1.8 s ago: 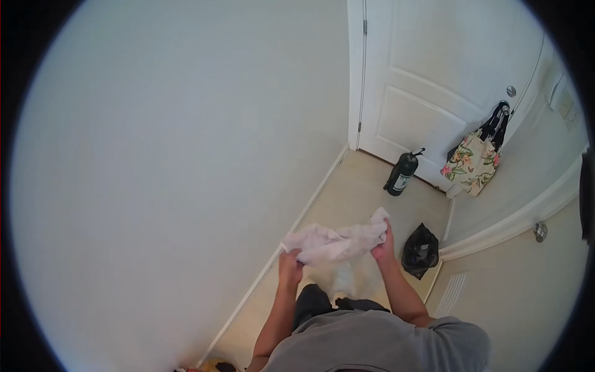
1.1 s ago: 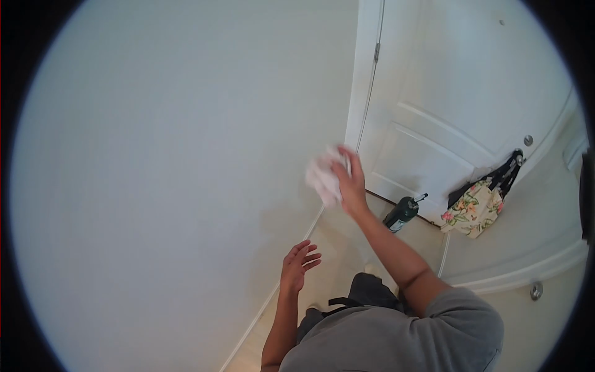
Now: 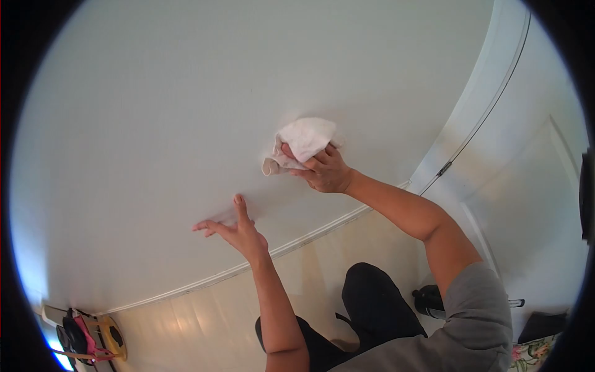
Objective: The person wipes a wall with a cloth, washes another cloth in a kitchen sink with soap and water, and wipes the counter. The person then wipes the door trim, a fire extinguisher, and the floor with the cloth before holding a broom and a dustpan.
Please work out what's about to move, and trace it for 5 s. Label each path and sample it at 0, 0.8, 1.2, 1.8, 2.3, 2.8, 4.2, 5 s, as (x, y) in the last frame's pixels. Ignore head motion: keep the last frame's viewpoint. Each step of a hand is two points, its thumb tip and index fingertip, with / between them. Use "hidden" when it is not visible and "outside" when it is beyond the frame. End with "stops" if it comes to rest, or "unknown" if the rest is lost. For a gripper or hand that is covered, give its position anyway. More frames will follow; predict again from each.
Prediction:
pale pink cloth: (302, 141) (316, 148) (322, 157) (322, 184) (320, 174) (316, 176) (338, 169) (322, 135)
left hand: (237, 193)/(198, 225) (248, 203)/(234, 233) (250, 204)/(236, 233) (250, 203)/(237, 233) (252, 201)/(236, 231) (251, 202)/(236, 233) (279, 201)/(228, 225) (274, 208)/(228, 224)
right hand: (293, 172)/(289, 168) (296, 170)/(291, 164) (302, 171)/(300, 162) (307, 198)/(303, 188) (304, 183)/(302, 167) (304, 187)/(304, 171) (329, 177)/(326, 160) (315, 149)/(306, 124)

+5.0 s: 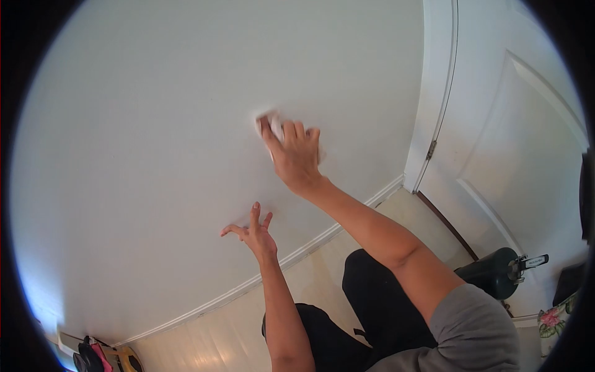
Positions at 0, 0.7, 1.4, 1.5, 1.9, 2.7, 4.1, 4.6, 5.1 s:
pale pink cloth: (281, 129) (277, 157) (283, 157) (283, 136) (279, 134) (261, 141) (314, 165) (305, 162) (309, 207)
right hand: (279, 143)/(264, 123) (279, 170)/(259, 154) (286, 169)/(267, 155) (284, 149)/(266, 132) (277, 145)/(260, 128) (263, 157)/(244, 138) (308, 171)/(303, 157) (300, 175)/(293, 161) (309, 211)/(305, 205)

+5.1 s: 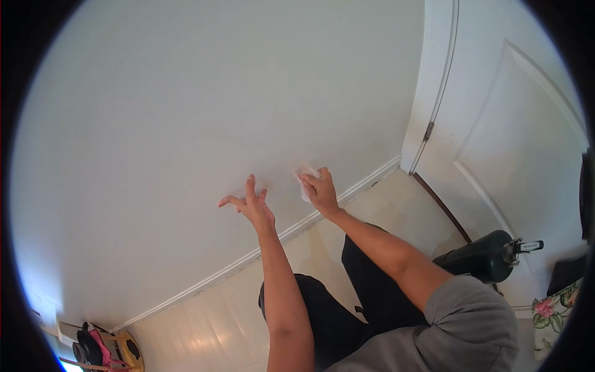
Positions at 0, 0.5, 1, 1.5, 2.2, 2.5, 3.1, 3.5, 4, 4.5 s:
pale pink cloth: (307, 179) (288, 172) (289, 163) (280, 130) (289, 150) (286, 148) (294, 122) (295, 124) (304, 107) (278, 106)
right hand: (306, 183)/(303, 177) (290, 166)/(293, 164) (287, 161)/(290, 162) (280, 138)/(280, 138) (291, 153)/(288, 148) (288, 149)/(286, 144) (291, 134)/(291, 130) (295, 127)/(294, 124) (300, 114)/(299, 111) (271, 114)/(266, 114)

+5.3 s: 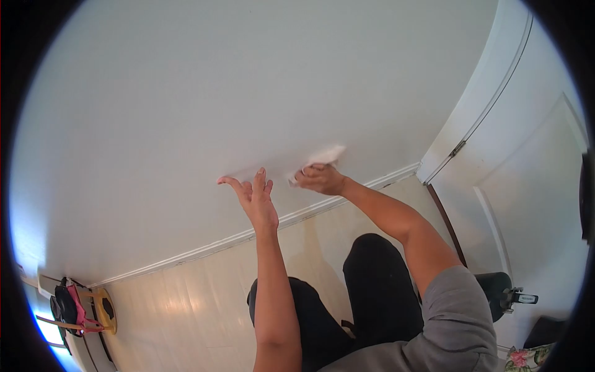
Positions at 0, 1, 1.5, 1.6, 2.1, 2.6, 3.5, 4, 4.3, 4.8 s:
pale pink cloth: (319, 160) (374, 156) (369, 161) (370, 162) (341, 174) (335, 185) (341, 190) (361, 178) (358, 182) (420, 80)
left hand: (261, 171)/(223, 181) (269, 141)/(226, 181) stops
right hand: (304, 183)/(298, 182) (385, 148)/(386, 150) (381, 153)/(380, 153) (380, 154)/(380, 154) (346, 172)/(350, 169) (342, 179)/(344, 180) (353, 181)/(353, 181) (369, 172)/(370, 172) (368, 174)/(369, 173) (420, 71)/(428, 72)

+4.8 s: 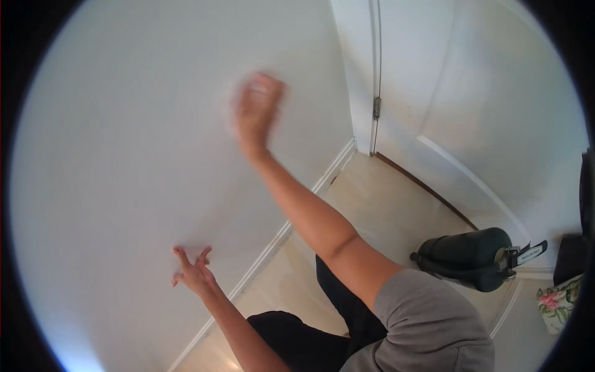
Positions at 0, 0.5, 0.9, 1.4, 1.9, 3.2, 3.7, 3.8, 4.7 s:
pale pink cloth: (251, 98) (313, 117) (322, 107) (327, 112) (237, 133) (201, 223) (186, 220) (190, 226) (171, 240)
left hand: (176, 247)/(173, 282) (176, 248)/(174, 270) (176, 248)/(173, 276) (177, 250)/(172, 275) (187, 254)/(175, 278) (279, 297)/(267, 296) (276, 295)/(262, 293) (276, 296)/(261, 294) (273, 297)/(256, 296)
right hand: (244, 89)/(255, 80) (313, 114)/(319, 106) (326, 96)/(328, 95) (331, 103)/(332, 102) (240, 116)/(251, 101) (211, 221)/(202, 228) (199, 219)/(186, 229) (199, 221)/(187, 229) (180, 237)/(167, 242)

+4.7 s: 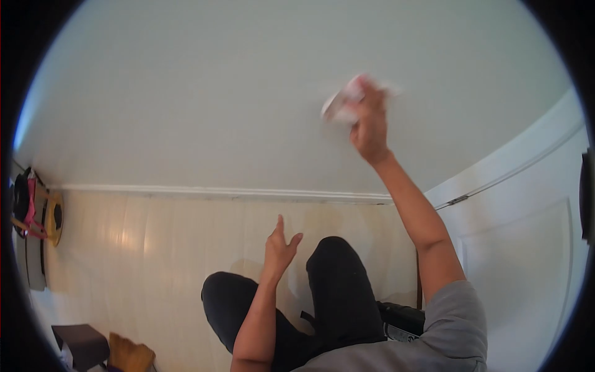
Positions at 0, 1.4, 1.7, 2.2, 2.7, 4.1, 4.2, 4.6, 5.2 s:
pale pink cloth: (349, 100) (292, 203) (209, 187) (296, 193) (376, 201) (351, 224) (336, 238) (326, 239) (319, 229)
left hand: (300, 234)/(277, 217) (274, 265)/(255, 243) (286, 281)/(275, 258) (284, 268)/(269, 247) (297, 267)/(283, 246) (275, 216)/(276, 215) (273, 217)/(273, 217) (268, 242)/(265, 242) (235, 242)/(235, 241)
right hand: (353, 109)/(350, 96) (296, 207)/(293, 198) (197, 200)/(192, 192) (294, 204)/(286, 197) (369, 206)/(364, 197) (358, 223)/(359, 206) (345, 237)/(345, 220) (325, 228)/(323, 217) (323, 217)/(317, 213)

